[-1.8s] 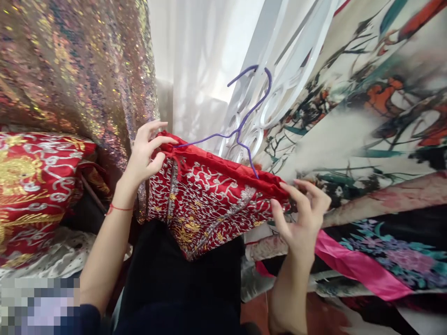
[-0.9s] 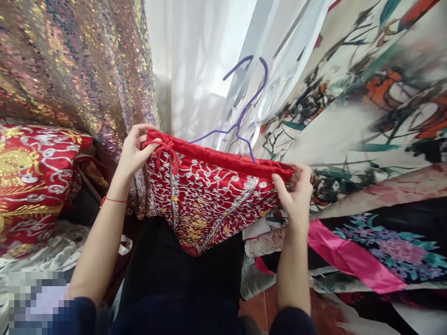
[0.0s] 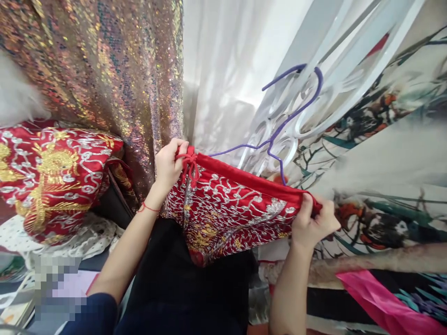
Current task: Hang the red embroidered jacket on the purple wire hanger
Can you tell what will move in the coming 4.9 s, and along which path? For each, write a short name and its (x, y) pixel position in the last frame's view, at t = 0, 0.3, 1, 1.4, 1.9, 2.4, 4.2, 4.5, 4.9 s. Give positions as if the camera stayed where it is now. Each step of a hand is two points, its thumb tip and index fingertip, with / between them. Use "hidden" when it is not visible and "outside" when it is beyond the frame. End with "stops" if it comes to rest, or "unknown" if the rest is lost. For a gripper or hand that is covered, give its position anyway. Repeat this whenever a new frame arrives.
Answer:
red and gold embroidered jacket: (56, 175) (56, 175) (56, 175) (57, 176) (88, 132) (126, 183) (159, 165) (154, 156) (163, 156)
red embroidered skirt: (227, 207) (227, 209) (230, 219) stops
left hand: (185, 145)/(186, 151) (184, 149)/(186, 150) (173, 221)/(173, 212) (124, 222)/(124, 217) (69, 189)/(32, 198) (75, 161)/(81, 165) (131, 171)/(133, 171) (134, 166)/(132, 160) (155, 159)/(155, 158)
right hand: (302, 194)/(303, 196) (304, 197)/(303, 199) (227, 198)/(230, 180) (63, 204)/(48, 208) (85, 96)/(88, 77) (118, 176)/(139, 159) (194, 109)/(199, 108) (207, 131)/(202, 132) (202, 152)/(211, 155)

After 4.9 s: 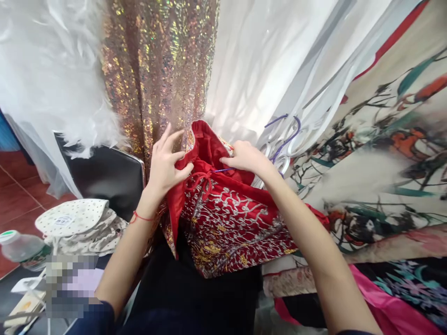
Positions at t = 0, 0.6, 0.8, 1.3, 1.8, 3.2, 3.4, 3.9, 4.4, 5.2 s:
red and gold embroidered jacket: (190, 163) (200, 174) (207, 175) (216, 174) (221, 177) (227, 167) (231, 167) (228, 161) (242, 166) (241, 170)
left hand: (190, 163)/(189, 163) (212, 162)/(210, 164) (220, 164)/(218, 166) (240, 160)/(240, 159) (247, 170)/(253, 166) (214, 165)/(209, 153) (212, 176)/(198, 171) (190, 147)/(187, 149) (191, 159)/(186, 161) (237, 191)/(231, 188)
right hand: (223, 161)/(230, 164) (284, 171)/(273, 169) (290, 176)/(286, 180) (264, 185)/(257, 191) (248, 178)/(246, 192) (292, 181)/(289, 189) (285, 192)/(292, 191) (280, 199)/(275, 203) (327, 210)/(317, 200) (308, 217)/(303, 212)

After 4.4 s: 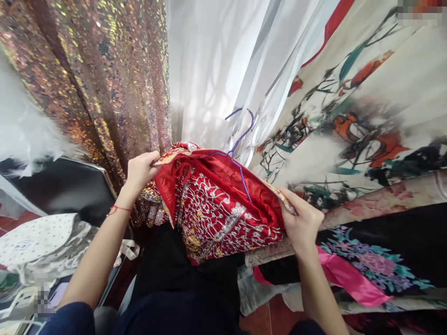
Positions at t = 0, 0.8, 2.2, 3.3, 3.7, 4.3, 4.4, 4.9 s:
red and gold embroidered jacket: (203, 167) (195, 176) (202, 183) (205, 187) (210, 190) (209, 195) (210, 195) (213, 196)
left hand: (158, 161)/(153, 164) (204, 190)/(200, 186) (249, 169)/(256, 165) (236, 182)/(239, 176) (219, 187)/(233, 182) (220, 213)/(217, 215) (219, 211)/(217, 211) (213, 199)/(214, 195)
right hand: (283, 196)/(275, 187) (268, 204)/(265, 200) (261, 227)/(258, 237) (242, 203)/(237, 200) (226, 201)/(221, 196) (278, 205)/(271, 198) (281, 209)/(269, 203) (275, 229)/(277, 231)

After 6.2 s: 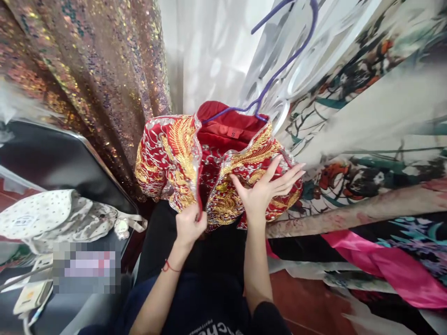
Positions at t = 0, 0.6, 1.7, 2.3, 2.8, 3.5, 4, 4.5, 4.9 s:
red and gold embroidered jacket: (213, 169) (214, 170) (217, 159) (215, 165) (215, 168) (214, 168) (215, 167) (213, 166) (214, 171)
left hand: (198, 211)/(195, 220) (197, 200)/(194, 196) (190, 212)/(187, 214) (195, 222)/(193, 221) (199, 224)/(197, 221) (200, 223)/(196, 213) (200, 226)/(197, 215) (199, 229)/(196, 221) (198, 231)/(198, 223)
right hand: (233, 175)/(278, 157) (232, 179)/(261, 168) (206, 219)/(204, 218) (198, 230)/(198, 227) (198, 231)/(200, 225) (199, 230)/(204, 217) (201, 228)/(207, 215) (198, 228)/(197, 229) (197, 235)/(199, 241)

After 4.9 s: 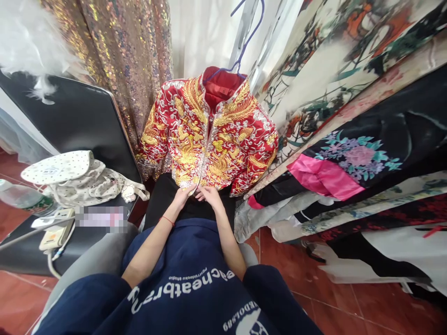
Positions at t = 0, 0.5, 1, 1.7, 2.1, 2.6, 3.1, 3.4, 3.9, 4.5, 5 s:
left hand: (196, 185)/(195, 183) (197, 189)/(197, 185) (196, 189)/(196, 186) (196, 189)/(195, 184) (194, 188)/(190, 189) (197, 171)/(199, 171) (200, 170)/(198, 168) (201, 168)/(198, 164) (200, 168)/(197, 166) (186, 89)/(181, 77) (181, 83)/(172, 93)

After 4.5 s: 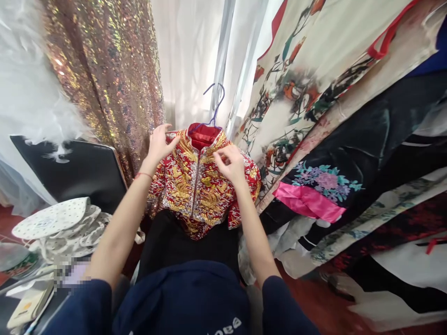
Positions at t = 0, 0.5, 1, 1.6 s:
left hand: (178, 140)/(174, 131) (173, 137)/(167, 143) (174, 140)/(167, 147) (175, 140)/(164, 147)
right hand: (214, 153)/(214, 159) (230, 148)/(238, 156) (230, 148)/(238, 156) (234, 149)/(237, 156)

